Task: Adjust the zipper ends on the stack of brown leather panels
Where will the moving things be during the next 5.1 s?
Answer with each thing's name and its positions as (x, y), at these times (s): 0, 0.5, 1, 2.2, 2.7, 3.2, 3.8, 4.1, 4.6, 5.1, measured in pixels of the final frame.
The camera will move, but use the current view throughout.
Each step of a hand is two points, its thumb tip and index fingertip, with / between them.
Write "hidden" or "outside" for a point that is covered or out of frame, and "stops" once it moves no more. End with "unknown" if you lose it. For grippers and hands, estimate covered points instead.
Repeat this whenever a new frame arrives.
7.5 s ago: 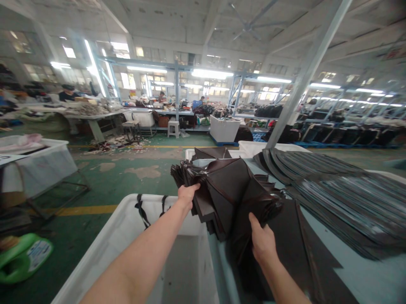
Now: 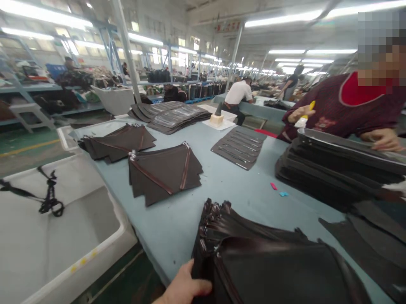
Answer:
stack of brown leather zipper panels: (266, 266) (270, 299) outside outside outside outside outside outside outside outside

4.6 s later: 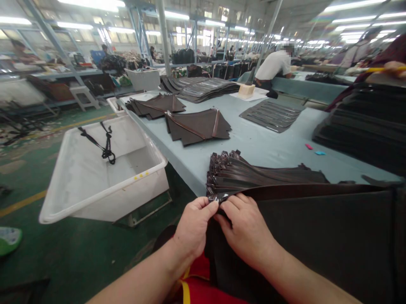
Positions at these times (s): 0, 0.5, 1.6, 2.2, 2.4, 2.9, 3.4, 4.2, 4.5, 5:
stack of brown leather zipper panels: (301, 235) (302, 235) (292, 227) (289, 226) (290, 226) (292, 226) (295, 233) (296, 228) (293, 228) (297, 228)
left hand: (220, 204)/(218, 205) (221, 212)/(221, 206) (220, 215)/(217, 207) (222, 214)/(219, 206) (221, 209)/(217, 208) (217, 197)/(219, 205) (218, 203)/(216, 214) (202, 204)/(203, 203) (210, 202)/(206, 207) (215, 195)/(215, 198)
right hand: (219, 213)/(218, 214) (219, 213)/(219, 213) (220, 214)/(218, 214) (218, 214)/(217, 213) (218, 213)/(217, 213) (227, 211)/(222, 202) (228, 209)/(219, 207) (224, 199)/(227, 197) (214, 207)/(223, 199) (218, 196)/(218, 204)

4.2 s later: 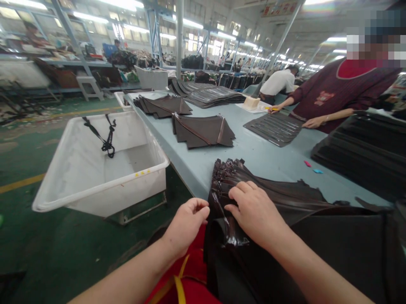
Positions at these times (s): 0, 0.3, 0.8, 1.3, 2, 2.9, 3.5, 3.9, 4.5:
stack of brown leather zipper panels: (301, 241) (299, 241) (304, 240) (299, 239) (298, 239) (296, 239) (296, 234) stops
left hand: (209, 208)/(209, 207) (216, 207)/(211, 212) (224, 200)/(222, 204) (219, 200)/(217, 202) (220, 196)/(220, 199) (225, 199)/(222, 205) (211, 187)/(211, 194) (221, 190)/(221, 202) (221, 192)/(222, 198)
right hand: (229, 206)/(232, 204) (220, 212)/(228, 205) (227, 202)/(224, 209) (217, 223)/(218, 216) (219, 221)/(221, 220) (221, 222)/(222, 217) (235, 192)/(236, 196) (229, 198)/(233, 208) (225, 208)/(227, 213)

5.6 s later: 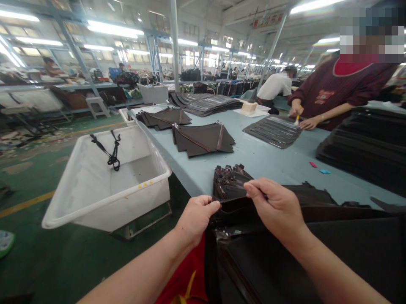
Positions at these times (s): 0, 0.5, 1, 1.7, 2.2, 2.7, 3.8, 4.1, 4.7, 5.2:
stack of brown leather zipper panels: (301, 242) (297, 239) (292, 240) (291, 238) (291, 236) (290, 236) (290, 234) (288, 234) (292, 236) (293, 237)
left hand: (222, 204)/(222, 212) (222, 212)/(225, 229) (218, 201)/(214, 208) (224, 202)/(220, 206) (227, 199)/(221, 206) (226, 199)/(222, 208) (221, 194)/(218, 202) (223, 195)/(217, 202) (220, 194)/(218, 200) (223, 199)/(217, 203)
right hand: (246, 186)/(242, 194) (230, 198)/(231, 191) (227, 209)/(227, 212) (228, 211)/(228, 216) (222, 201)/(228, 200) (223, 212)/(216, 183) (225, 209)/(245, 224) (223, 219)/(247, 224) (222, 233)/(238, 242) (223, 231)/(237, 239)

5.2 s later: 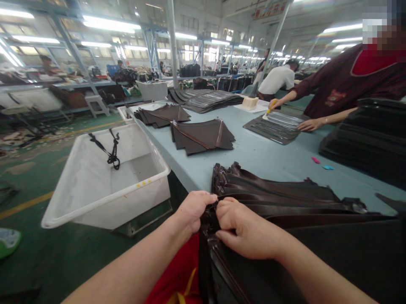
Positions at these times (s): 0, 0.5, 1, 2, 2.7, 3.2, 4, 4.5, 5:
left hand: (220, 198)/(214, 202) (217, 197)/(216, 207) (218, 188)/(218, 193) (224, 193)/(222, 198) (226, 194)/(223, 197) (228, 202)/(226, 204) (220, 185)/(217, 187) (226, 182)/(226, 193) (224, 188)/(224, 191)
right hand: (219, 233)/(234, 241) (237, 186)/(235, 191) (233, 191)/(233, 195) (229, 201)/(226, 208) (228, 202)/(226, 210) (227, 189)/(230, 196) (233, 183)/(233, 179) (228, 192)/(230, 199) (222, 200)/(226, 203)

